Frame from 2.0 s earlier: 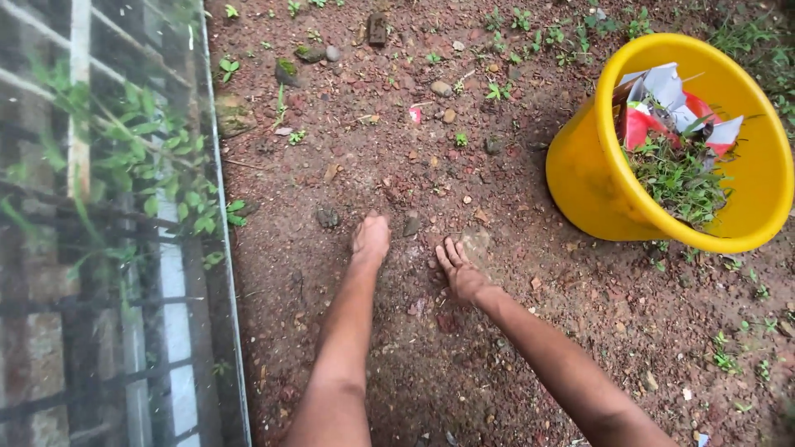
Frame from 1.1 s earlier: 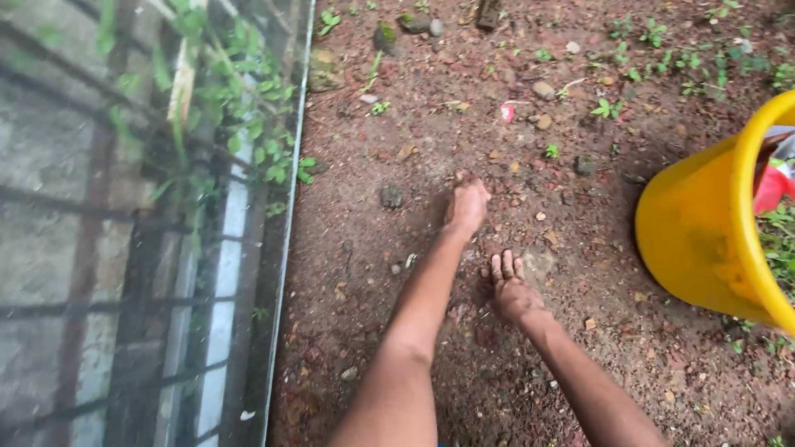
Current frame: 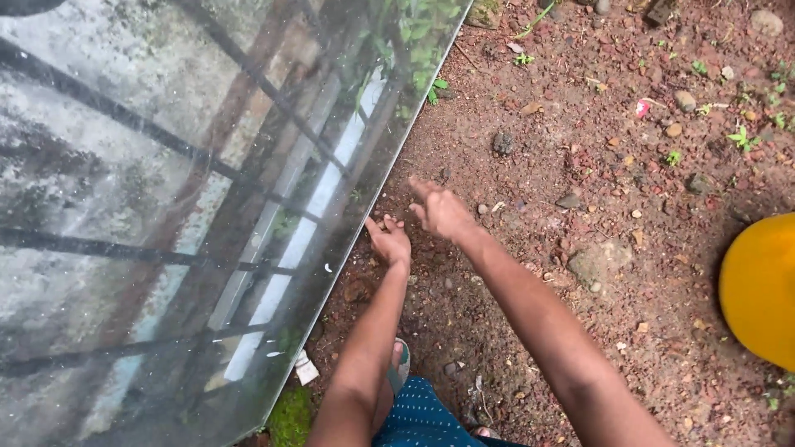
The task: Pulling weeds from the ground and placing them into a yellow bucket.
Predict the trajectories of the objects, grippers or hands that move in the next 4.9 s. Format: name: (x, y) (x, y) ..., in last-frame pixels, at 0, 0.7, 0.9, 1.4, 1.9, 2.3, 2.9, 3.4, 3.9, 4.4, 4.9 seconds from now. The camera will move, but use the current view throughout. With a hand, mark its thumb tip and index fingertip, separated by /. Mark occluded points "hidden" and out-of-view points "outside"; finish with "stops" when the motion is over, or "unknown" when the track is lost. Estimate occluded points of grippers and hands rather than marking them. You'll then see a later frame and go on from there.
long-stemmed weed bunch: (436, 91) (436, 91) (436, 91) (436, 91) (436, 91) (436, 91) (436, 91) (436, 91) (453, 119) (445, 96) (436, 113)
left hand: (387, 216)/(384, 213) (377, 194)/(378, 194) (367, 187)/(361, 186) (376, 183)/(372, 185) (376, 182)/(370, 180) (411, 185)/(410, 179) (424, 173)/(424, 177) (432, 142)/(433, 142) (431, 123)/(434, 123) (429, 104)/(443, 105) (455, 145)/(461, 146)
right hand: (415, 211)/(413, 183) (447, 245)/(447, 233) (450, 247)/(451, 238) (462, 233)/(460, 228) (498, 197)/(496, 201) (468, 179)/(469, 189) (422, 136)/(418, 126) (441, 132)/(436, 125) (464, 139)/(466, 139) (458, 104)/(456, 102) (439, 90)/(438, 85)

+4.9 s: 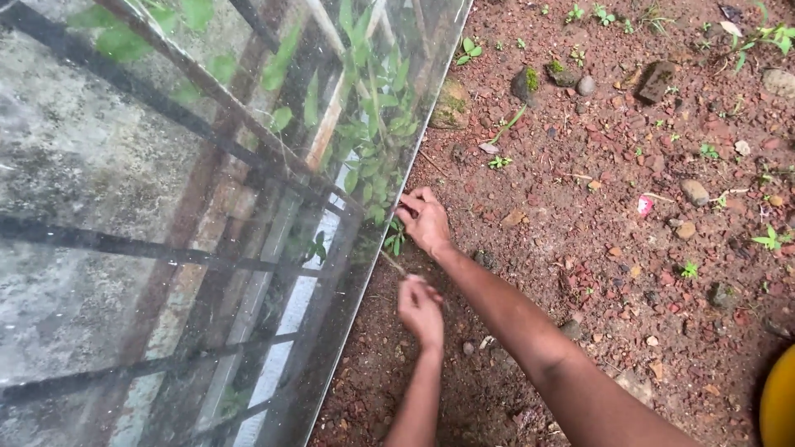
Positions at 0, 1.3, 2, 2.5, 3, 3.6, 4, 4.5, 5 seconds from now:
long-stemmed weed bunch: (395, 242) (402, 231) (490, 220) (537, 190) (538, 171) (535, 168) (499, 174) (511, 181) (479, 196)
left hand: (420, 281)/(428, 280) (410, 239)/(417, 243) (556, 265)/(556, 257) (475, 240)/(469, 227) (454, 220)/(459, 214) (490, 242)/(492, 232) (490, 257)/(491, 250) stops
right hand: (398, 211)/(396, 206) (427, 251)/(427, 255) (505, 214)/(498, 196) (579, 160)/(560, 153) (521, 209)/(516, 201) (517, 215)/(514, 210) (496, 173)/(498, 156) (517, 150)/(520, 144) (457, 157)/(453, 154)

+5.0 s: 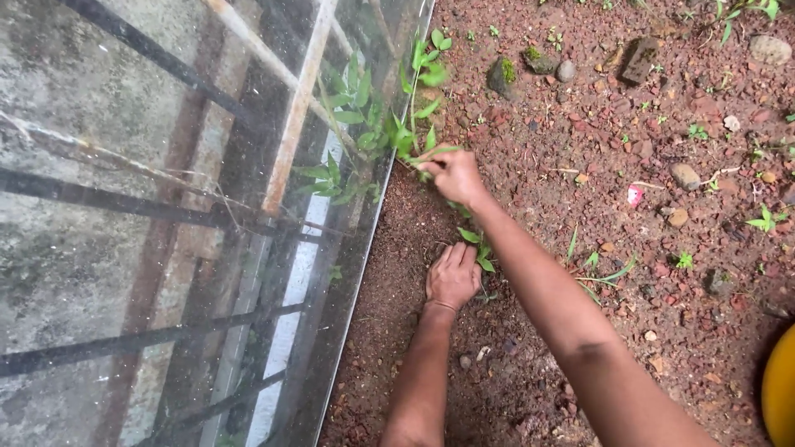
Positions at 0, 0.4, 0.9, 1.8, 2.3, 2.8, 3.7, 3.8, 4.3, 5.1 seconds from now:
long-stemmed weed bunch: (453, 205) (472, 232) (477, 248) (477, 248) (480, 250) (455, 250) (550, 233) (573, 238) (570, 224) (576, 189)
leafy green weed bunch: (352, 137) (352, 137) (352, 137) (375, 149) (384, 157) (561, 150) (659, 185) (636, 194) (660, 224) (639, 208)
left hand: (472, 265)/(473, 259) (478, 271)/(471, 260) (475, 279)/(468, 270) (456, 286)/(445, 278) (473, 266)/(463, 262) (426, 256)/(436, 258) (537, 295)/(535, 298) (566, 313)/(557, 300) (558, 288)/(549, 285) (536, 215)/(524, 208)
right hand: (424, 167)/(420, 165) (386, 188)/(389, 175) (405, 179)/(406, 165) (374, 207)/(373, 191) (382, 217)/(381, 210) (515, 198)/(517, 201) (596, 221)/(597, 213) (601, 220)/(599, 217) (581, 245)/(587, 239) (546, 257)/(554, 230)

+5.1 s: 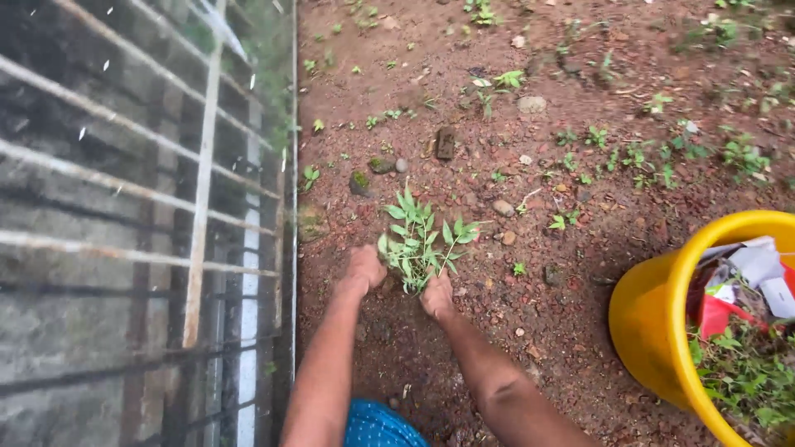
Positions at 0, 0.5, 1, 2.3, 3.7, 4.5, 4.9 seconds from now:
long-stemmed weed bunch: (405, 246) (383, 229) (375, 221) (358, 155) (371, 140) (394, 155) (358, 143)
leafy green weed bunch: (445, 246) (447, 216) (419, 190) (384, 130) (400, 125) (422, 117) (424, 120)
left hand: (382, 273)/(378, 269) (340, 232)/(334, 227) (317, 200)/(307, 183) (346, 171)/(339, 170) (352, 138)/(356, 127) (380, 148)/(385, 130) (331, 142)/(321, 125)
right hand: (427, 293)/(425, 272) (444, 264)/(445, 258) (423, 230)/(421, 231) (385, 166)/(384, 163) (400, 156)/(402, 150) (408, 145)/(409, 143) (411, 146)/(412, 148)

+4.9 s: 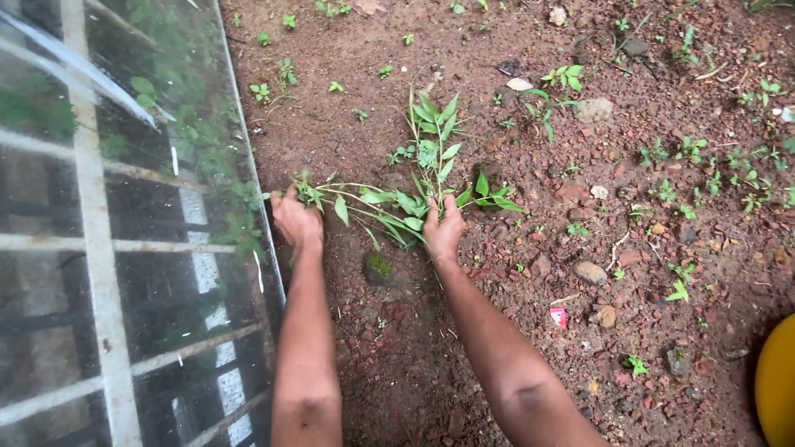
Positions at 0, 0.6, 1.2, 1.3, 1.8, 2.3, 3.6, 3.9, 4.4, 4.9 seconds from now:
long-stemmed weed bunch: (354, 205) (414, 190) (412, 215) (428, 211) (425, 208) (427, 205) (497, 272) (424, 265) (350, 240) (443, 209)
leafy green weed bunch: (445, 161) (449, 157) (432, 159) (424, 128) (404, 115) (405, 109) (577, 167) (608, 195) (432, 166) (584, 118)
left hand: (316, 211)/(295, 188) (396, 145)/(398, 150) (405, 182)/(394, 169) (408, 204)/(394, 182) (408, 214)/(397, 190) (407, 211)/(395, 191) (472, 263)/(472, 237) (365, 272)/(352, 247) (306, 275)/(305, 273) (413, 255)/(404, 236)
right hand: (431, 200)/(432, 202) (432, 213)/(432, 200) (431, 182)/(426, 191) (433, 172)/(427, 168) (422, 153)/(420, 154) (435, 137)/(432, 143) (548, 229)/(553, 237) (566, 273)/(563, 269) (413, 236)/(425, 236) (564, 216)/(570, 208)

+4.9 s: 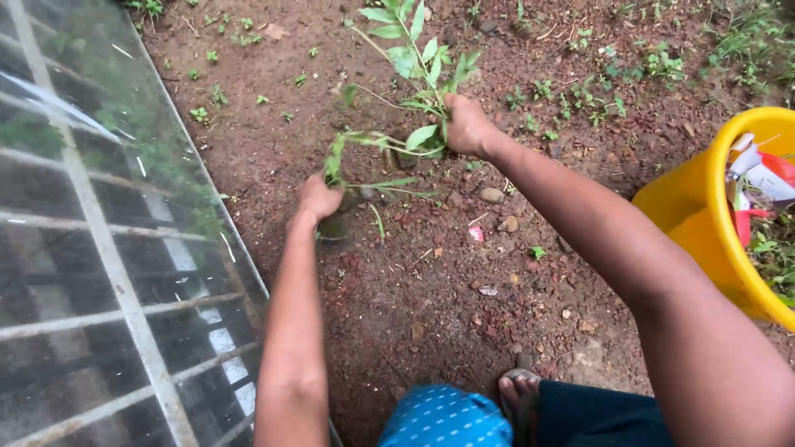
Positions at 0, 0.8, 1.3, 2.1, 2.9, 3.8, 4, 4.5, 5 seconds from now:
long-stemmed weed bunch: (360, 155) (428, 125) (456, 202) (444, 161) (442, 140) (472, 199) (516, 193) (543, 187) (568, 237)
leafy green weed bunch: (422, 60) (440, 116) (474, 160) (459, 142) (502, 142) (527, 132) (544, 136) (565, 144) (563, 174)
left hand: (346, 193)/(338, 184) (435, 148)/(427, 156) (439, 197)/(429, 191) (427, 162)/(428, 169) (428, 131)/(416, 141) (445, 215)/(441, 194) (482, 206)/(492, 184) (513, 209)/(513, 193) (533, 239)/(534, 244)
right hand: (433, 130)/(438, 125) (467, 161)/(460, 141) (470, 183)/(468, 180) (455, 172)/(452, 171) (484, 158)/(481, 157) (505, 148)/(505, 147) (534, 144)/(529, 142) (558, 178)/(559, 171) (547, 184)/(550, 190)

